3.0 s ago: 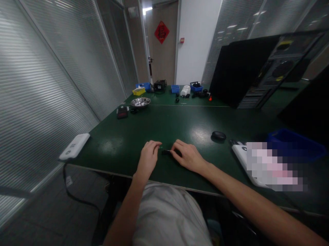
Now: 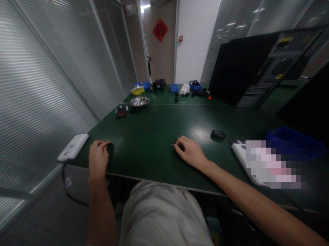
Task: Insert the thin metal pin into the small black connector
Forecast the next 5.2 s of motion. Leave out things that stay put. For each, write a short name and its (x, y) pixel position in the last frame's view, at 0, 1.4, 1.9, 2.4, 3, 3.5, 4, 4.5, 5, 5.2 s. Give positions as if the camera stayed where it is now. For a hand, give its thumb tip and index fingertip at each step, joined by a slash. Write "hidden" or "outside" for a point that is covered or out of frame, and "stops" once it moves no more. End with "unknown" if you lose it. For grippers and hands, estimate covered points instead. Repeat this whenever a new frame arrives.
small black connector: (111, 143) (170, 146) (171, 146) (171, 146) (170, 147) (170, 144) (168, 146) (171, 146) (130, 124) (117, 124)
left hand: (106, 145)/(110, 142) (170, 149)/(172, 141) (170, 148)/(172, 145) (170, 147)/(171, 145) (170, 148)/(171, 146) (169, 143)/(170, 141) (167, 142)/(170, 142) (170, 148)/(172, 145) (129, 125)/(131, 124) (115, 124)/(117, 123)

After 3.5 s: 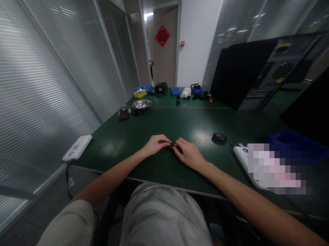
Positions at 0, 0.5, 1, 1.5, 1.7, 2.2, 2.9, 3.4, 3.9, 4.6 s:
small black connector: (171, 146) (169, 148) (172, 148) (132, 126) (119, 126) (118, 126) (117, 125) (162, 141) (172, 147) (171, 147)
left hand: (170, 144)/(172, 143) (168, 144)/(172, 144) (171, 150)/(173, 147) (132, 127)/(134, 126) (118, 126)/(120, 125) (117, 125)/(118, 124) (117, 126)/(118, 126) (159, 141)/(159, 140) (170, 148)/(173, 146) (170, 149)/(173, 147)

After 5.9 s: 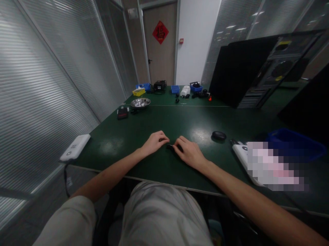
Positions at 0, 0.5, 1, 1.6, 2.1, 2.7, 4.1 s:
small black connector: (170, 146) (170, 143) (118, 125) (110, 126) (110, 126) hidden (173, 144)
left hand: (169, 141)/(170, 142) (170, 146)/(171, 143) (119, 125)/(120, 124) (109, 126)/(111, 125) (110, 127)/(112, 125) (110, 127)/(110, 125) (174, 146)/(174, 144)

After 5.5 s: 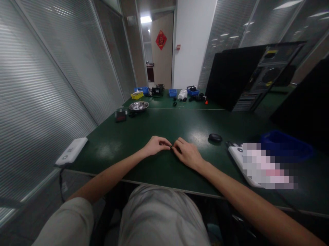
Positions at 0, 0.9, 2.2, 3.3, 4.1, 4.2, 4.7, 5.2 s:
small black connector: (171, 147) (168, 147) (109, 128) (108, 128) (123, 126) (141, 128) (170, 146) (171, 146)
left hand: (170, 149)/(171, 146) (168, 142)/(169, 142) (108, 129)/(109, 127) (106, 128)/(108, 128) (122, 127)/(123, 126) (139, 129)/(140, 129) (169, 148)/(170, 145) (169, 148)/(170, 146)

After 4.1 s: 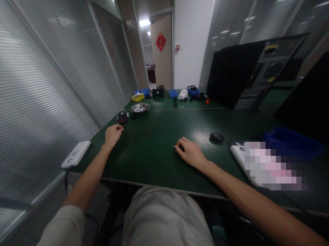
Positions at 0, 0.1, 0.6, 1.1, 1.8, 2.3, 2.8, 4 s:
small black connector: (124, 128) (142, 129) (171, 147) (171, 147) (171, 148) (170, 148) (168, 148) (125, 129)
left hand: (124, 129)/(124, 128) (140, 131)/(141, 130) (170, 149)/(171, 146) (170, 149)/(171, 147) (170, 150)/(172, 147) (170, 149)/(171, 146) (167, 143)/(169, 141) (125, 130)/(126, 129)

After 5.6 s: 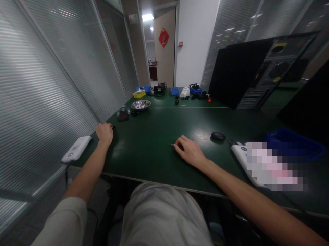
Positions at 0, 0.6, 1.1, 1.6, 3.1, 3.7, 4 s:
small black connector: (114, 127) (117, 127) (171, 145) (172, 145) (170, 145) (170, 143) (135, 126)
left hand: (113, 127)/(113, 127) (117, 126)/(117, 126) (172, 146)/(172, 147) (172, 147)/(173, 144) (168, 142)/(171, 141) (167, 144)/(170, 142) (133, 129)/(136, 127)

